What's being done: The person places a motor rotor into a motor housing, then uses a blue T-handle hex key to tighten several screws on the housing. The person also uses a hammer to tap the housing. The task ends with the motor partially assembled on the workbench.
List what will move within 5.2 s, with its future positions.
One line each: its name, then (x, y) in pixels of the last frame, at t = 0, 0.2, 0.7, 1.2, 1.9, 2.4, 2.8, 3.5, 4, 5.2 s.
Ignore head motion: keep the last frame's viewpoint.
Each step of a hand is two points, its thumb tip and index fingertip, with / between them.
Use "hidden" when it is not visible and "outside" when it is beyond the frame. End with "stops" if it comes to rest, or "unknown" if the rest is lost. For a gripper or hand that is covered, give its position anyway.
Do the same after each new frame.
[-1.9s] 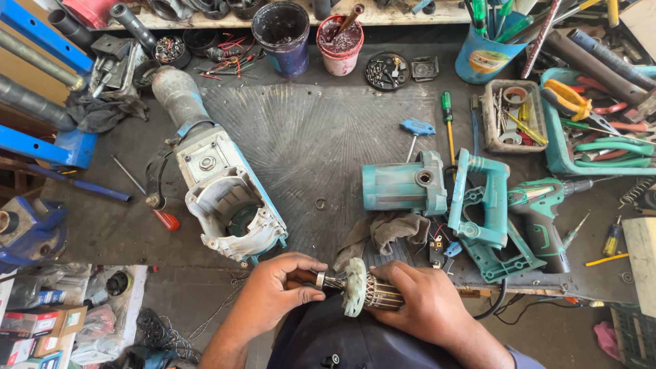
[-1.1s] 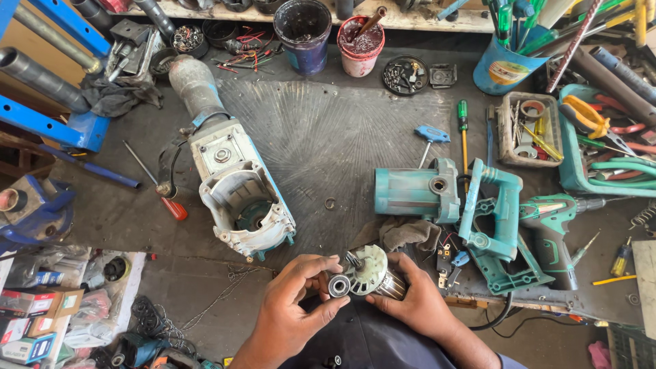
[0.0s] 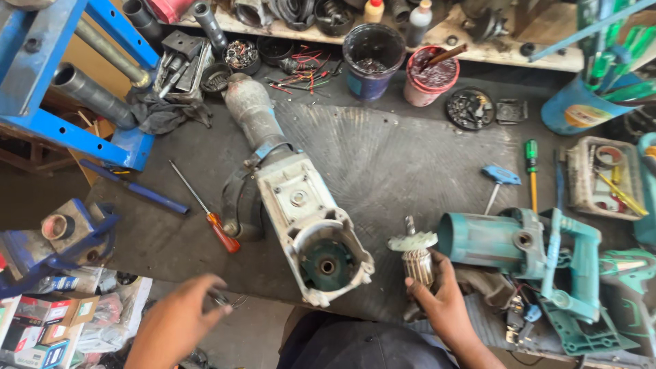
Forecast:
motor rotor with white fan: (417, 264) (415, 243) (410, 236) (409, 236) (408, 236) (408, 236) (405, 231) stops
small ball bearing: (216, 300) (199, 243) hidden hidden hidden hidden (203, 227) stops
blue and grey demolition hammer body: (292, 190) (292, 190) (292, 190) (292, 190) (292, 190) (292, 190) (292, 190) (283, 187) (278, 187) (269, 208)
left hand: (227, 309)/(219, 281) (205, 250)/(191, 234) (215, 233)/(209, 220) (213, 234)/(208, 221) (210, 232)/(208, 221) (210, 231)/(209, 220) (199, 231)/(192, 221) (254, 232)/(243, 214) (242, 233)/(221, 202) (245, 268)/(230, 235)
right hand: (409, 281)/(425, 254) (398, 256)/(427, 231) (396, 243)/(419, 226) (394, 243)/(417, 227) (395, 242)/(416, 227) (394, 241)/(417, 226) (399, 242)/(411, 231) (353, 265)/(296, 272) (349, 255)/(302, 249) (331, 298)/(361, 239)

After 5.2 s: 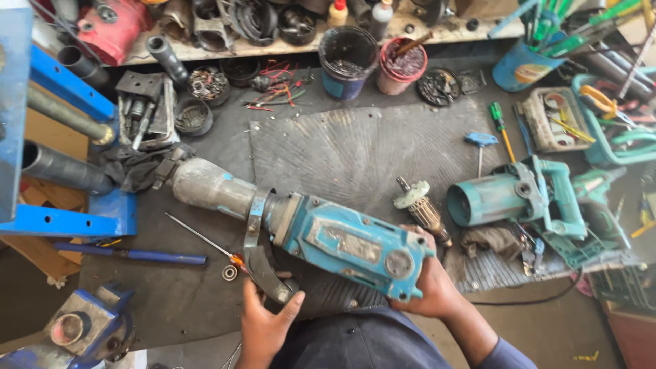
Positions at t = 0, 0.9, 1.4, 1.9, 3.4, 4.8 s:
motor rotor with white fan: (422, 211) (422, 211) (422, 211) (422, 211) (422, 211) (472, 163)
blue and grey demolition hammer body: (308, 231) (324, 228) (341, 224) hidden (379, 216) (366, 205)
teal cylindrical motor housing: (494, 197) (494, 197) (494, 197) (494, 197) (503, 194) (527, 140)
left hand: (300, 296)/(269, 269) (330, 299)/(323, 291) (398, 271)/(398, 242) (401, 230)/(391, 202) (458, 245)/(439, 214) (444, 245)/(425, 214)
right hand: (390, 294)/(404, 232) (411, 303)/(428, 229) (420, 299)/(434, 234) (447, 242)/(428, 232) (477, 224)/(479, 167) (460, 167)/(467, 148)

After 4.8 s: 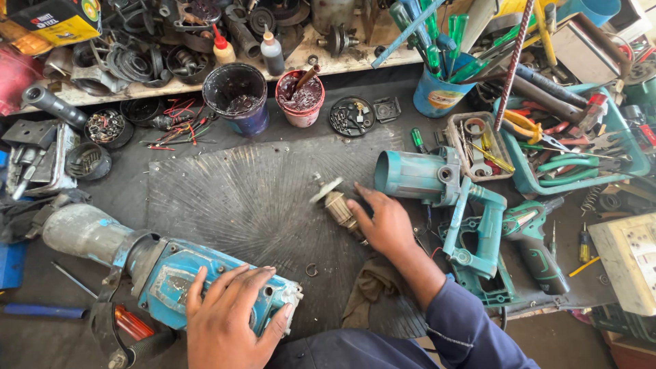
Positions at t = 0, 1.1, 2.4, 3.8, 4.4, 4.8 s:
motor rotor with white fan: (339, 208) (335, 234) (335, 234) (376, 186) (359, 198) (359, 198)
blue and grey demolition hammer body: (164, 272) (167, 270) (169, 267) (163, 268) (146, 287) (128, 300)
teal cylindrical motor housing: (418, 176) (506, 187) (551, 171) stops
blue T-handle hex key: (395, 169) (395, 169) (395, 169) (395, 169) (394, 167) (264, 267)
left hand: (286, 308)/(267, 272) (287, 308)/(268, 270) (285, 307)/(267, 271) (285, 304)/(268, 270) (237, 307)/(235, 270) (257, 304)/(260, 282)
right hand: (349, 207)/(358, 186) (479, 215)/(507, 164) (376, 222)/(376, 213) (380, 198)/(391, 180) (384, 171)/(393, 156) (265, 285)/(248, 264)

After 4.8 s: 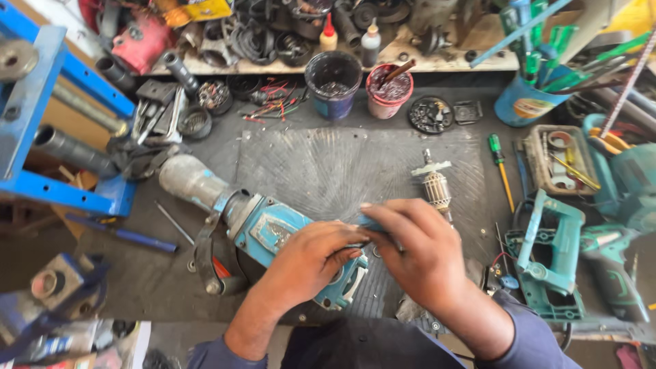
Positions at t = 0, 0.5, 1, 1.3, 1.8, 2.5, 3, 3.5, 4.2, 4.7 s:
blue and grey demolition hammer body: (256, 225) (252, 223) (247, 225) (239, 225) (245, 223) (246, 218) (251, 222) (257, 235) (255, 226) (255, 226)
blue T-handle hex key: (367, 222) (344, 234) (318, 246) (335, 219) (329, 211) (327, 217) (342, 253) (359, 231) (348, 232) (353, 235)
left hand: (359, 252)/(361, 235) (333, 257)/(340, 238) (331, 264)/(329, 257) (324, 263)/(334, 245) (331, 268)/(336, 247) (291, 226)/(298, 213) (296, 229)/(301, 213) (299, 233)/(302, 222) (360, 244)/(331, 217) (369, 275)/(375, 254)
right hand: (374, 233)/(371, 209) (317, 281)/(328, 267) (309, 257)/(325, 222) (328, 225)/(359, 198) (318, 215)/(350, 227) (326, 222)/(343, 224) (311, 235)/(339, 239) (374, 194)/(333, 205) (347, 245)/(345, 240) (352, 249)/(347, 241)

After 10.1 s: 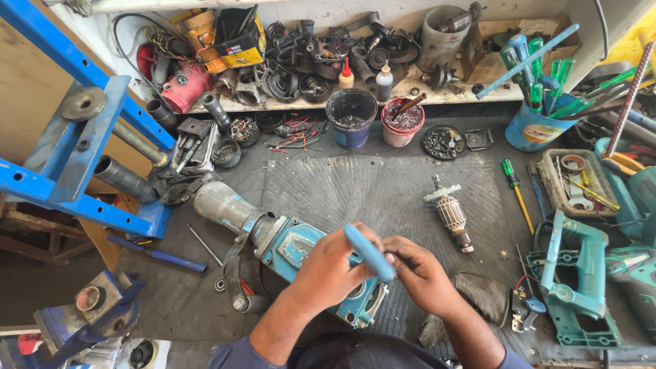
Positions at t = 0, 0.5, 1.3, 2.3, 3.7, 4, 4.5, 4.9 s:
blue and grey demolition hammer body: (282, 244) (282, 244) (282, 244) (279, 247) (259, 243) (259, 242) (262, 240) (266, 239)
blue T-handle hex key: (369, 252) (393, 259) (345, 347) (336, 317) (310, 310) (315, 300) (323, 283) (318, 285)
left hand: (387, 271)/(380, 251) (377, 267)/(385, 258) (343, 341)/(365, 323) (341, 324)/(347, 318) (324, 328)/(351, 255) (323, 326)/(353, 254) (329, 306)/(360, 248) (324, 303)/(359, 249)
right hand: (388, 261)/(378, 257) (384, 278)/(381, 268) (378, 283)/(371, 266) (380, 284)/(376, 263) (312, 314)/(311, 278) (331, 326)/(343, 275) (304, 268)/(332, 293) (310, 274)/(324, 285)

